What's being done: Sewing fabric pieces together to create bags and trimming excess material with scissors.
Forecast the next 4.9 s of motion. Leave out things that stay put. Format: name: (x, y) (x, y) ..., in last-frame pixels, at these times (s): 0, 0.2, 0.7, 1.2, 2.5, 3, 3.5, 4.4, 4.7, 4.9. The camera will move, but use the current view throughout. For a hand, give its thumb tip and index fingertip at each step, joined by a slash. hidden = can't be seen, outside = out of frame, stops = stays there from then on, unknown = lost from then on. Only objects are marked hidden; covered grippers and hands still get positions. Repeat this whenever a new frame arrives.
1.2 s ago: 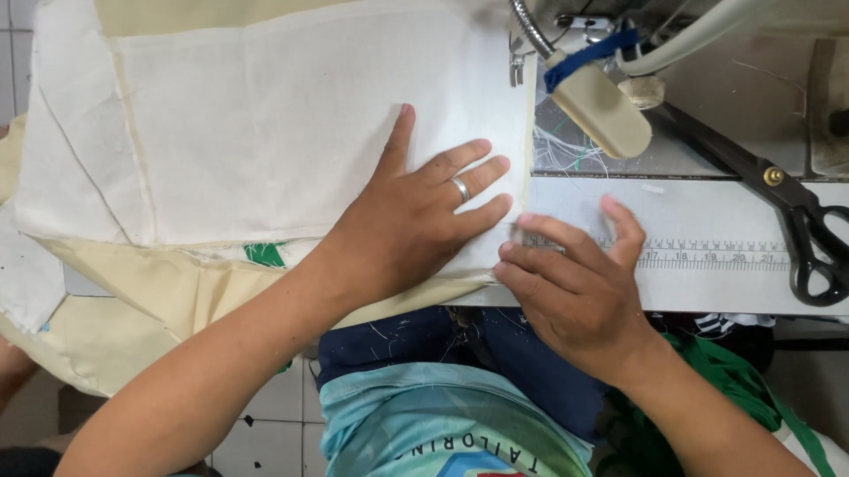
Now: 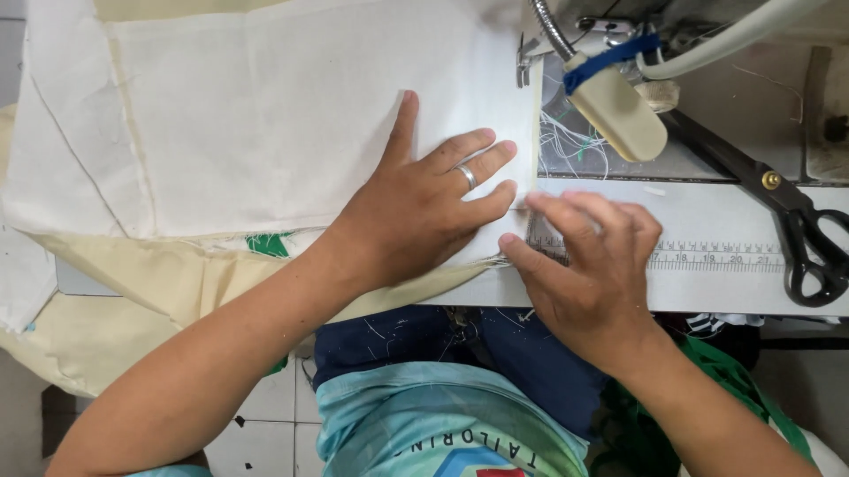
cream and white fabric bag with green handles: (276, 130) (273, 119) (271, 95) (269, 80) (250, 71) (252, 68) (243, 72) (230, 100) (250, 153) (257, 141)
left hand: (490, 206)/(502, 191) (484, 203)/(504, 178) (471, 171)/(507, 147) (476, 137)/(511, 113) (481, 91)/(505, 81) (480, 91)/(508, 78) (480, 92)/(508, 78) (434, 143)/(444, 152) (408, 82)/(394, 118) (449, 200)/(438, 208)
right hand: (518, 235)/(505, 243) (516, 230)/(505, 231) (510, 220)/(503, 205) (515, 198)/(509, 173) unknown

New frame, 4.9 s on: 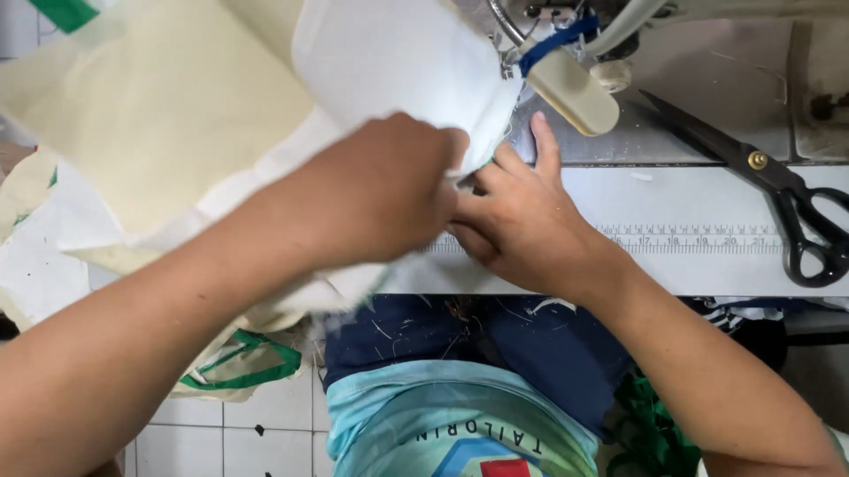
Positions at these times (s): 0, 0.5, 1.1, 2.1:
cream and white fabric bag with green handles: (259, 133) (275, 166) (273, 167) (291, 188)
left hand: (434, 181)/(425, 189) (475, 209)/(467, 206) (481, 182)/(466, 186) (474, 241)/(450, 243)
right hand: (466, 220)/(455, 218) (515, 231)/(501, 249) (514, 238)/(511, 246) (472, 335)/(472, 341)

